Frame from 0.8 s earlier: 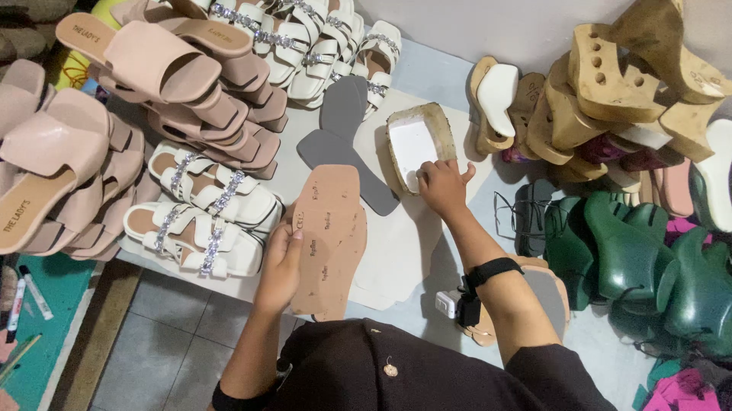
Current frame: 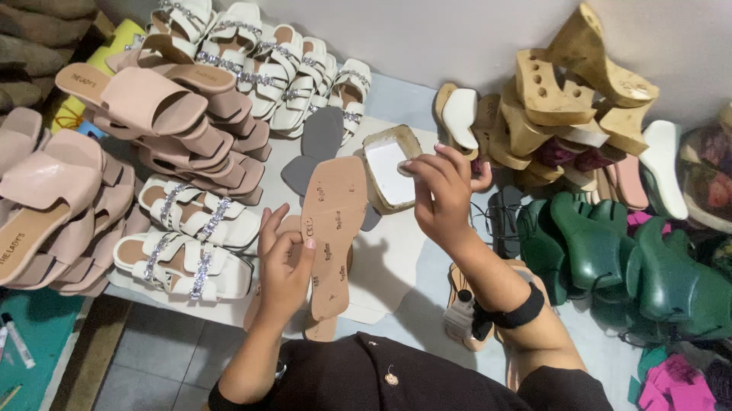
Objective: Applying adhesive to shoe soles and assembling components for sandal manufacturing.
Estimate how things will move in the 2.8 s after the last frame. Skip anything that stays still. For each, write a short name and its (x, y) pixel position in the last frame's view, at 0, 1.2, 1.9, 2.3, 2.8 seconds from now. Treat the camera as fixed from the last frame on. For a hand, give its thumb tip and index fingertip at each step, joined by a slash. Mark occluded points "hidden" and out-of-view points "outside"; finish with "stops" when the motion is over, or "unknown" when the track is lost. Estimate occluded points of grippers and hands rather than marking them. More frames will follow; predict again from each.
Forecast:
tan insole board with printed logos: (333, 234) (310, 273) (319, 258) (319, 245) (324, 223)
left hand: (312, 241)/(309, 245) (276, 294)/(280, 283) (290, 286)/(290, 275) (294, 276)/(296, 266) (294, 249)/(300, 248)
right hand: (418, 175)/(408, 165) (369, 243)/(352, 238) (380, 256)/(362, 251) (371, 263)/(350, 256) (362, 273)/(339, 272)

